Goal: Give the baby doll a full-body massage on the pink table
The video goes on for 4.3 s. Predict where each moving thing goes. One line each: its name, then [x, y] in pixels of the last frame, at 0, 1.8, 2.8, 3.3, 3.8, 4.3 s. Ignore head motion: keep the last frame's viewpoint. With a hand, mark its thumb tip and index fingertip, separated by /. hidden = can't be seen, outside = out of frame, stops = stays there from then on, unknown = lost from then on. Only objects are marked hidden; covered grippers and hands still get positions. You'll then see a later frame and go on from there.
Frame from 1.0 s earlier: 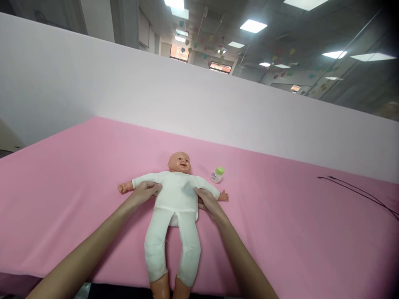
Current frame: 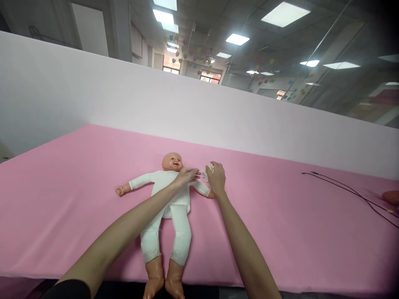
left hand: [200, 168]/[201, 173] [170, 137]/[182, 141] [173, 156]/[171, 160] [174, 156]/[171, 162] [171, 154]/[170, 162] [172, 169]/[174, 156]
right hand: [208, 167]/[209, 163] [176, 144]/[177, 137] [177, 156]/[176, 157] [178, 155]/[175, 157] [178, 154]/[174, 157] [175, 170]/[174, 155]

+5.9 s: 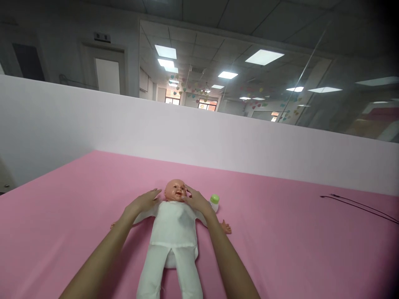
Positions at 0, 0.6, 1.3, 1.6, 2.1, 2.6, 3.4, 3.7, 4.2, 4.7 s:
left hand: [160, 201]/[162, 194] [125, 218]/[125, 216] [147, 198]/[148, 196] [164, 224]/[170, 220] [134, 198]/[134, 202] [160, 228]/[168, 224] [158, 222]/[165, 216] [150, 210]/[153, 206] [155, 216]/[159, 212] [136, 198]/[137, 200]
right hand: [181, 195]/[182, 185] [222, 241]/[222, 234] [211, 211]/[211, 208] [189, 227]/[181, 223] [219, 210]/[217, 211] [187, 237]/[179, 231] [187, 240]/[185, 233] [201, 218]/[204, 213] [192, 233]/[194, 224] [214, 210]/[213, 210]

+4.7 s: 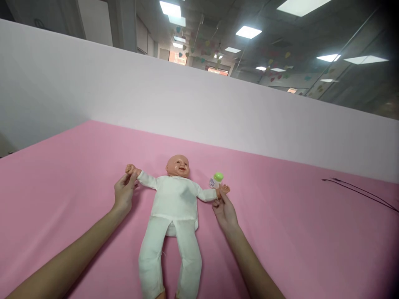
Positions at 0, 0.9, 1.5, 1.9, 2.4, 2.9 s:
left hand: [138, 172]/[139, 174] [140, 175]/[142, 177] [164, 205]/[173, 199] [136, 172]/[138, 177] [162, 196]/[166, 190] [131, 173]/[127, 173]
right hand: [219, 188]/[218, 188] [222, 188]/[223, 188] [189, 212]/[184, 205] [221, 188]/[219, 186] [192, 210]/[191, 201] [225, 191]/[226, 192]

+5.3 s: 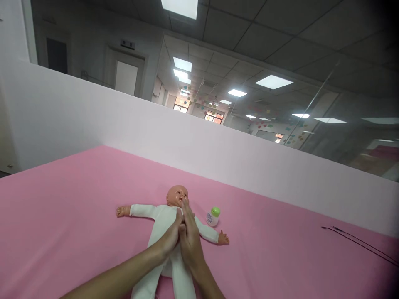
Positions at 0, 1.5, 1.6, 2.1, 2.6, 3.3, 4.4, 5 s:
left hand: [185, 206]/[196, 205] [134, 218]/[134, 213] [135, 214]/[135, 207] [143, 208]/[144, 207] [144, 235]/[144, 243] [159, 192]/[156, 197] [157, 198]/[155, 200] [153, 208]/[151, 210]
right hand: [179, 225]/[183, 202] [218, 240]/[219, 237] [216, 238]/[220, 240] [206, 238]/[205, 235] [191, 263]/[187, 271] [193, 205]/[192, 212] [194, 213]/[192, 216] [192, 219]/[194, 222]

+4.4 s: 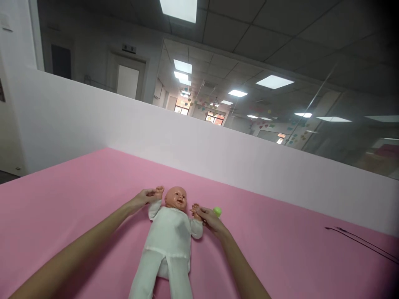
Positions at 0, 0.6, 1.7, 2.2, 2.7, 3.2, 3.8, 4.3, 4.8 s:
left hand: [160, 198]/[158, 200] [156, 208]/[154, 210] [161, 196]/[154, 203] [152, 224]/[156, 219] [155, 214]/[157, 213] [157, 198]/[154, 203] [162, 195]/[160, 196] [152, 193]/[151, 191] [129, 206]/[122, 211]
right hand: [196, 213]/[194, 216] [194, 219]/[197, 221] [196, 209]/[196, 212] [197, 237]/[192, 228] [195, 221]/[192, 215] [194, 217]/[192, 217] [196, 205]/[192, 206] [199, 215]/[196, 215] [218, 230]/[219, 238]

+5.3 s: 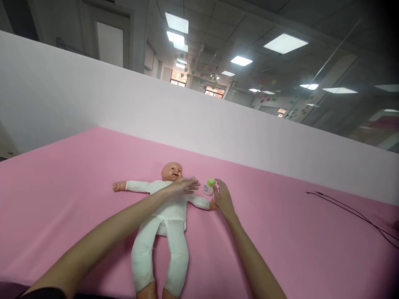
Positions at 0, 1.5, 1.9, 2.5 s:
small lotion bottle with green cap: [209, 186] [200, 182] stops
left hand: [198, 176]/[203, 182] [174, 165]/[185, 164] [185, 183]/[184, 172] [166, 197]/[162, 183]
right hand: [214, 183]/[214, 178] [173, 194]/[180, 168] [171, 194]/[176, 175] [171, 196]/[175, 184]

